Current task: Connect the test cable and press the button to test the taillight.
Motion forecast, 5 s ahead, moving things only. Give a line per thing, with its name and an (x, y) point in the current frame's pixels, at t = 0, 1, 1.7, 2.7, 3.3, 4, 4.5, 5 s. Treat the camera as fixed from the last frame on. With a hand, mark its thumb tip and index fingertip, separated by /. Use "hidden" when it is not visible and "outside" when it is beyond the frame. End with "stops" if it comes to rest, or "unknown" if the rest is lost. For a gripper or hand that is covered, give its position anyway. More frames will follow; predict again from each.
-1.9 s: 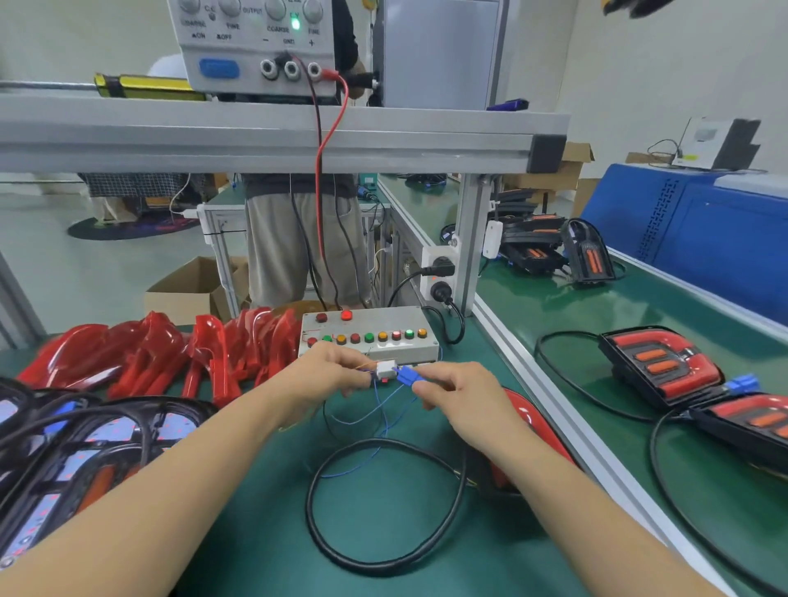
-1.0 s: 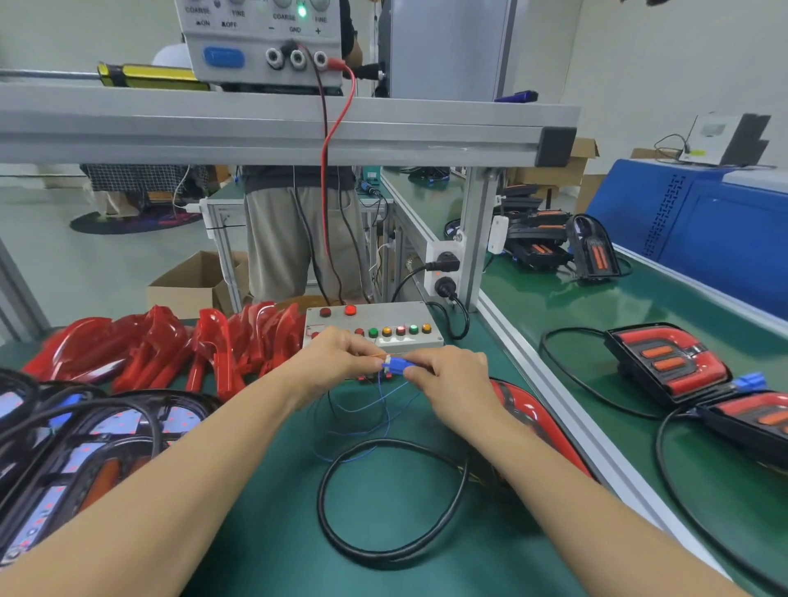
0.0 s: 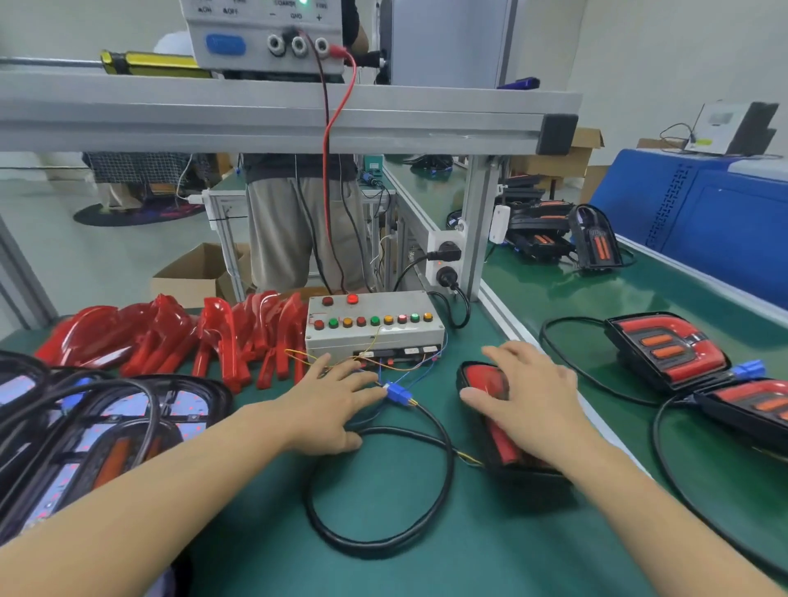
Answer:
red and black taillight with cable: (507, 416) (511, 413) (498, 384) stops
left hand: (363, 436)/(392, 381) (472, 463)/(473, 424) (296, 349)/(305, 319) (299, 348)/(319, 313) (300, 347)/(320, 319) (442, 339)/(405, 311) (433, 349)/(412, 315) (420, 352)/(412, 315)
right hand: (460, 381)/(477, 341) (524, 405)/(507, 416) (561, 380)/(507, 373) (549, 377)/(497, 371) stops

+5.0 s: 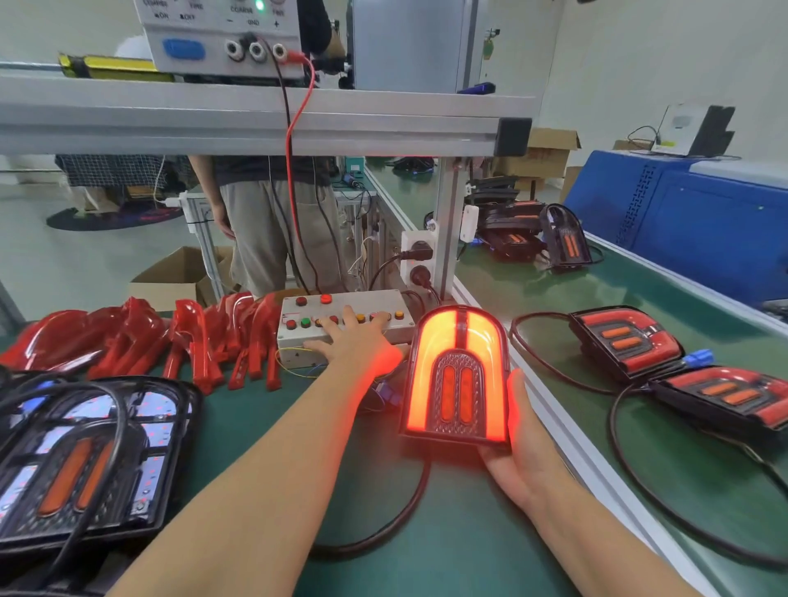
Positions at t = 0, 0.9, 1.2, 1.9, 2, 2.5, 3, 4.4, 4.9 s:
red and black taillight with cable: (457, 378) (457, 378) (457, 377) (464, 381) (466, 385) (468, 390) (456, 377) (482, 392) (481, 391)
test cable with white connector: hidden hidden hidden (376, 383) (372, 385) (370, 390) (369, 364) hidden hidden
left hand: (392, 348)/(384, 312) (397, 343)/(385, 311) (392, 347)/(384, 309) (369, 406)/(355, 399) (356, 411)/(351, 403) (369, 402)/(383, 394) (363, 368)/(382, 358) (415, 380)/(417, 357) (414, 427)/(456, 380)
right hand: (514, 368)/(465, 367) (512, 370)/(463, 370) (512, 369)/(465, 369) (511, 367)/(474, 373) (505, 368)/(474, 376) (483, 383)/(481, 388) (417, 379)/(426, 365) (530, 354)/(541, 356) (502, 393)/(518, 424)

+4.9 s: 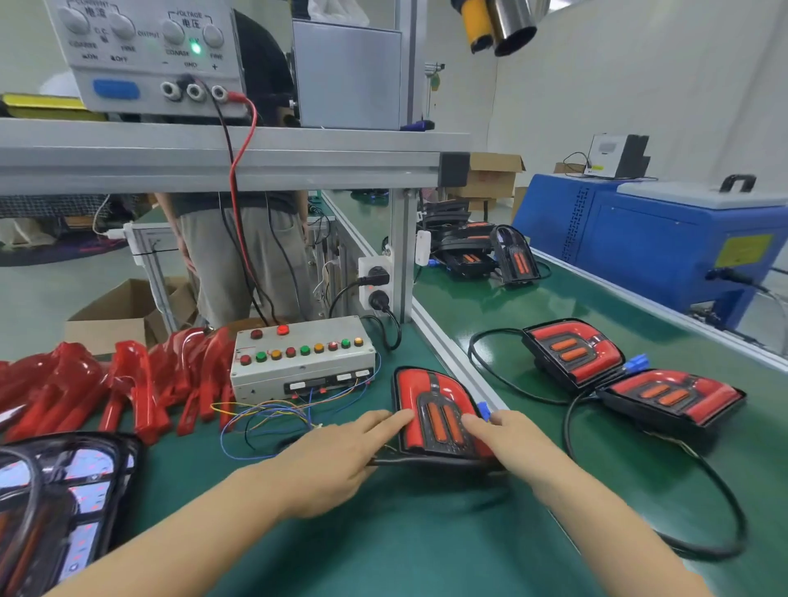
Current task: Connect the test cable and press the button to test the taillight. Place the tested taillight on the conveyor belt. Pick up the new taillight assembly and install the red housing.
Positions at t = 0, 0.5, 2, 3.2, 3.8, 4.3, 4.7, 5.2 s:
red and black taillight with cable: (440, 416) (482, 368) (643, 351) hidden hidden hidden hidden hidden
black taillight assembly with cable: (49, 511) (49, 511) hidden outside (190, 391) (360, 389) (377, 425) (395, 434)
left hand: (377, 458)/(416, 406) (408, 506)/(405, 370) (258, 442)/(274, 386) (90, 442)/(121, 425) (168, 382)/(146, 357) (4, 464)/(49, 474) (155, 420)/(187, 424) (12, 539)/(45, 519)
right hand: (462, 414)/(480, 443) (510, 383)/(498, 393) (667, 333)/(700, 361) (27, 563)/(56, 589) (266, 421)/(238, 422) (416, 407)/(406, 425) (431, 435)/(423, 456) (430, 415)/(440, 395)

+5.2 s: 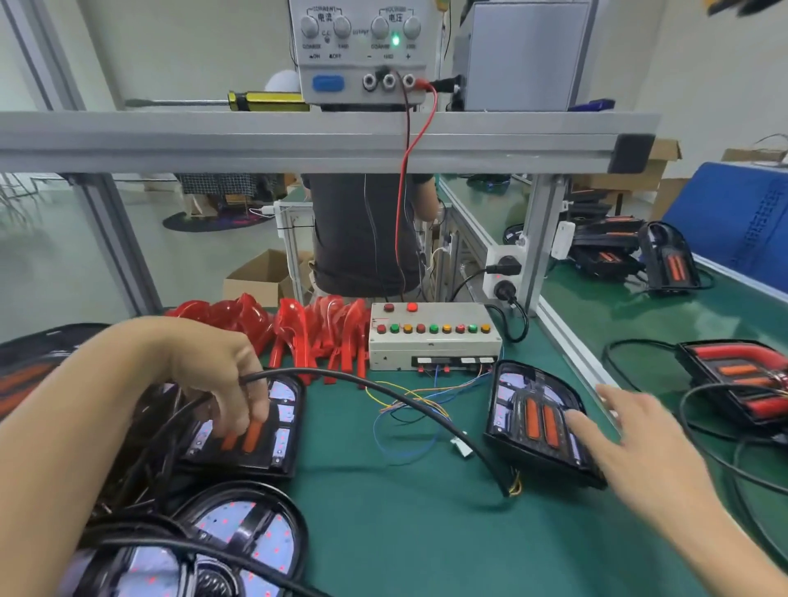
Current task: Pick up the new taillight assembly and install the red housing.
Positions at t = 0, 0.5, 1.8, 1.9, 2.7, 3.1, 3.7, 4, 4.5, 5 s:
black taillight assembly with cable: (542, 422) (544, 427) (539, 420) (538, 419) (514, 443) (522, 430) stops
curved red housing piece: hidden hidden hidden hidden hidden hidden hidden (303, 323) (316, 286) (452, 318)
left hand: (233, 431)/(250, 423) (312, 383)/(306, 404) (316, 352)/(322, 357) (324, 351)/(328, 356) (321, 386)/(364, 366) (376, 387)/(434, 369) (320, 318)/(326, 323) (308, 327)/(298, 322) (326, 296)/(320, 298) (429, 310)/(434, 315)
right hand: (571, 414)/(580, 395) (279, 515)/(268, 470) (567, 416)/(590, 408) (560, 423)/(594, 455) (554, 463)/(522, 420) (559, 452)/(527, 424) (561, 451)/(542, 423) (559, 448)/(543, 418) (557, 441)/(545, 427) (526, 394)/(522, 372)

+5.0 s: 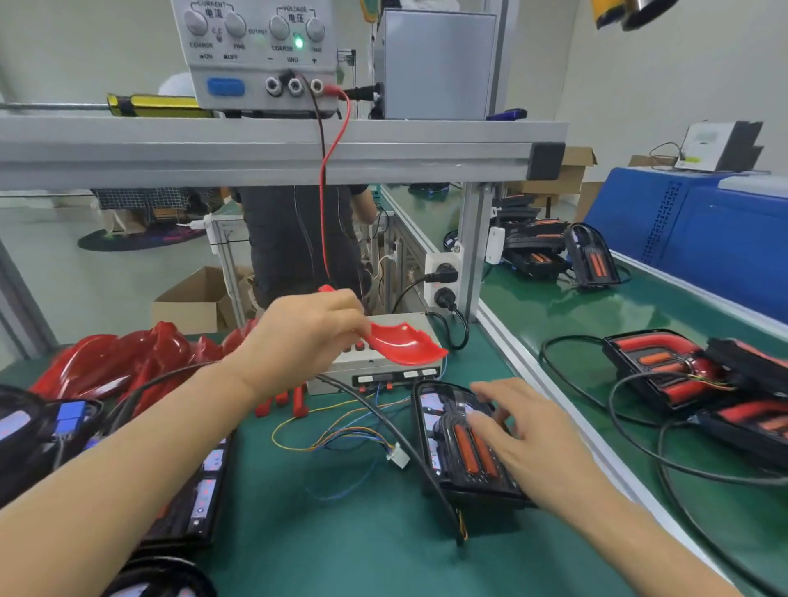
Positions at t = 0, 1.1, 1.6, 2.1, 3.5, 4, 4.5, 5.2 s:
black taillight assembly with cable: (468, 443) (458, 442) (456, 418) (450, 418) (454, 414) (449, 415) (451, 416) (459, 415)
curved red housing piece: (384, 336) (475, 399) (407, 404) (397, 413) (406, 414) (405, 419) (407, 414) (409, 411)
left hand: (359, 330)/(365, 335) (419, 395)/(420, 397) (391, 351)/(422, 378) (381, 358)/(410, 378) (390, 355)/(418, 376) (401, 358)/(420, 381) (394, 354)/(419, 378) (393, 359)/(420, 377)
right hand: (465, 409)/(460, 386) (490, 442)/(476, 415) (418, 490)/(426, 430) (429, 529)/(434, 463) (412, 495)/(426, 445) (405, 464)/(425, 434) (427, 450)/(435, 431) (423, 450)/(414, 397)

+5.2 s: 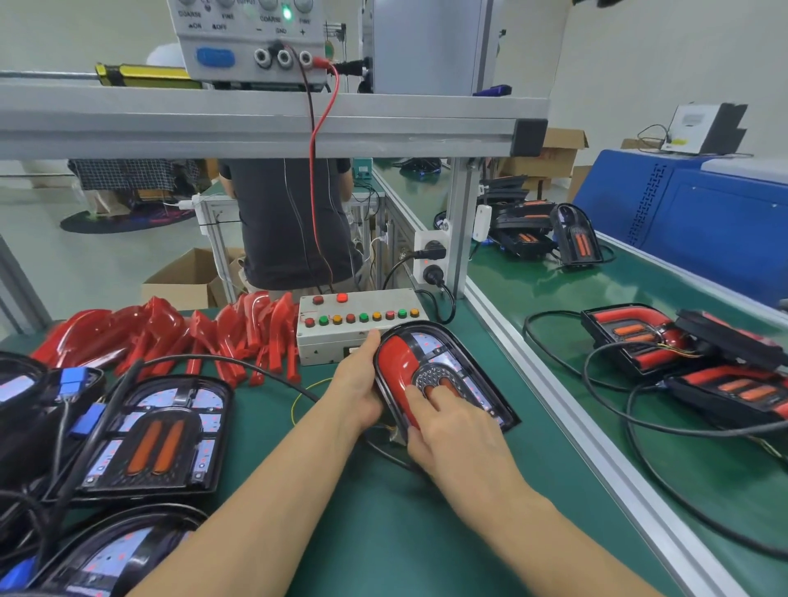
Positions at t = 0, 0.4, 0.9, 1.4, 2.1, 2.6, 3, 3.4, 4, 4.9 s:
black taillight assembly with cable: (443, 379) (444, 375) (440, 367) (449, 375) (454, 380) (456, 399) (451, 399) (450, 408) (450, 408) (455, 402)
curved red housing piece: (396, 374) (402, 379) (401, 371) (405, 373) (412, 375) (413, 395) (404, 393) (418, 400) stops
curved red housing piece: hidden hidden hidden hidden hidden hidden (125, 327) (111, 295) (439, 316) (471, 360)
left hand: (382, 330)/(407, 346) (417, 351)/(412, 340) (403, 327)/(402, 322) (412, 334)/(411, 325) (427, 347)/(421, 337) (158, 319)/(134, 319) (171, 326)/(146, 332) (171, 281)/(148, 288) (450, 366)/(445, 351) (392, 385)/(392, 376)
right hand: (409, 408)/(401, 362) (394, 443)/(404, 400) (429, 430)/(435, 406) (423, 454)/(426, 425) (427, 446)/(428, 433) (446, 431)/(452, 442) (465, 418)/(477, 448) (502, 388)/(549, 433) (433, 340)/(424, 358) (489, 376)/(498, 375)

